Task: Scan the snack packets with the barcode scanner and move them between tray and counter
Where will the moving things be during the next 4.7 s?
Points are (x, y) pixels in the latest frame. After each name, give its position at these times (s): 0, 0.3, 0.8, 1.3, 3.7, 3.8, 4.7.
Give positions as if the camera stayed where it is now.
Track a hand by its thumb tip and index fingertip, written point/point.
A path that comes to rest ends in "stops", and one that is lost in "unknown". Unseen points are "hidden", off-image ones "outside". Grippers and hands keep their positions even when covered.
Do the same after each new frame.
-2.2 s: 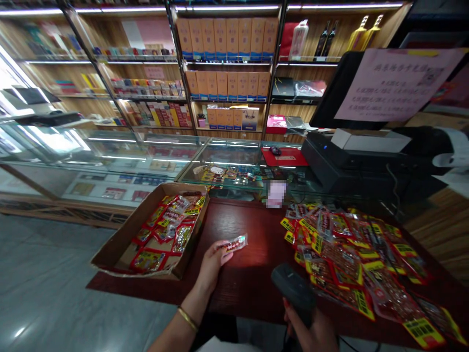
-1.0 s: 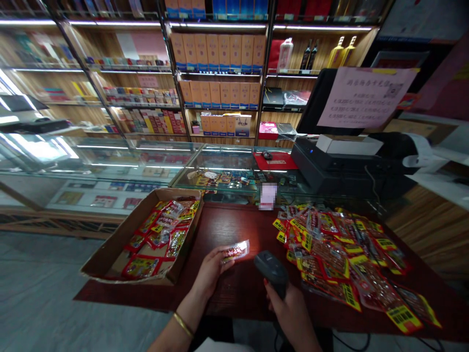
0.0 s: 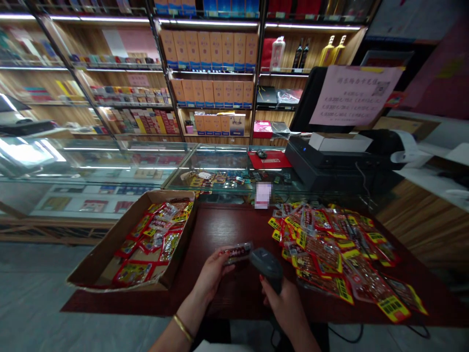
black barcode scanner: (267, 265) (289, 272) (293, 275) hidden hidden hidden (269, 281)
small clear snack packet: (240, 252) (280, 219) hidden hidden hidden hidden hidden
small red snack packet: (170, 245) (170, 245) (170, 245) (170, 245) (170, 245) (170, 245) (222, 235)
left hand: (232, 252)/(232, 249) (279, 220)/(279, 218) (245, 214)/(249, 209) (161, 228)/(163, 221) (167, 245)/(168, 236) (170, 252)/(174, 239) (223, 231)/(224, 226)
right hand: (261, 275)/(262, 286) (281, 276)/(276, 276) (282, 282)/(279, 283) unknown

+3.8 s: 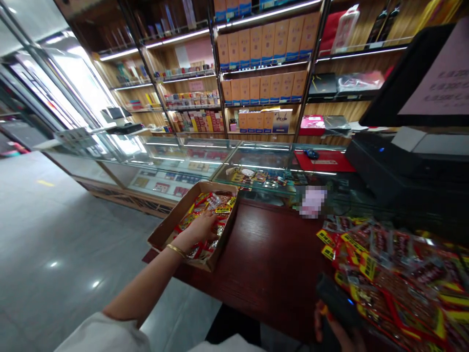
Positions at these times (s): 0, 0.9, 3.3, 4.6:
black barcode scanner: hidden (320, 302) (339, 303) (329, 300)
small red snack packet: (214, 238) (266, 235) hidden hidden
small clear snack packet: hidden (214, 225) (213, 221) (297, 237)
left hand: (215, 237)/(218, 226) (267, 230)/(267, 226) (208, 221)/(200, 225) (299, 240)/(300, 236)

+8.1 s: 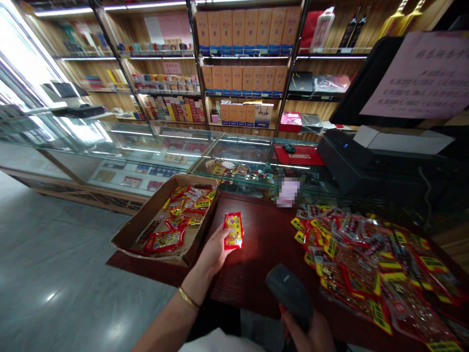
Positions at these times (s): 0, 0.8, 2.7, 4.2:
black barcode scanner: (290, 290) (284, 272) (312, 287) (293, 277)
small red snack packet: (233, 231) (255, 236) hidden hidden
small red snack packet: hidden hidden (173, 205) (268, 237)
left hand: (231, 228)/(233, 221) (256, 233)/(258, 228) (178, 209)/(182, 203) (270, 233)/(271, 225)
right hand: (281, 304)/(283, 322) (277, 282)/(276, 293) (295, 292)/(292, 292) (287, 287)/(284, 300)

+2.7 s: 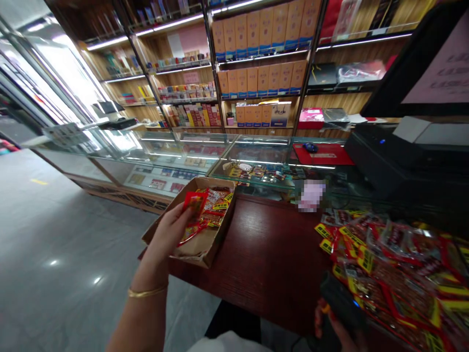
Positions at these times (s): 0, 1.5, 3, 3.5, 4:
black barcode scanner: (343, 303) (320, 290) (365, 325) (342, 304) (343, 303)
small red snack packet: (193, 206) (290, 243) hidden hidden hidden
small red snack packet: hidden (193, 233) (193, 233) (197, 217) (201, 202)
left hand: (198, 210)/(202, 204) (293, 239)/(293, 230) (336, 248)/(343, 244) unknown
right hand: (322, 306)/(319, 305) (313, 300)/(310, 314) (345, 331)/(335, 327) (333, 314)/(324, 311) (332, 314)/(321, 309)

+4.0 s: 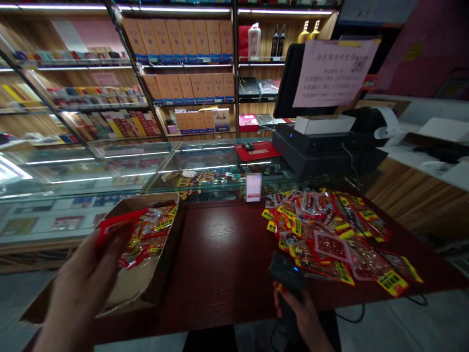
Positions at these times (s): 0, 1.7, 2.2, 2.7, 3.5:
black barcode scanner: (287, 274) hidden hidden hidden (267, 265)
small red snack packet: (119, 230) (219, 227) (217, 230) (221, 233) (225, 231)
left hand: (140, 236)/(140, 224) (223, 222)/(223, 212) (221, 222)/(222, 216) (225, 225)/(226, 218) (229, 224)/(227, 218)

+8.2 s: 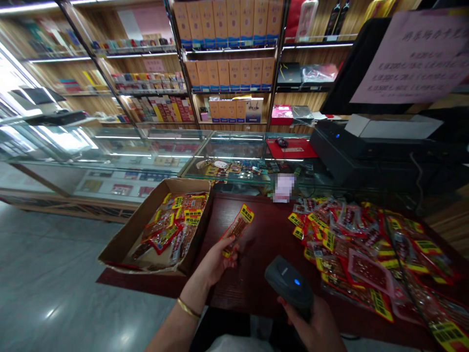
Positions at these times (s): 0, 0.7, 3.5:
black barcode scanner: (289, 285) (293, 291) (299, 295)
long yellow-ended snack packet: (237, 229) (238, 233) (286, 234)
left hand: (237, 238)/(239, 239) (234, 236)/(238, 232) (233, 230)/(237, 226)
right hand: (284, 297)/(282, 304) (288, 308)/(283, 305) (290, 311)/(290, 314)

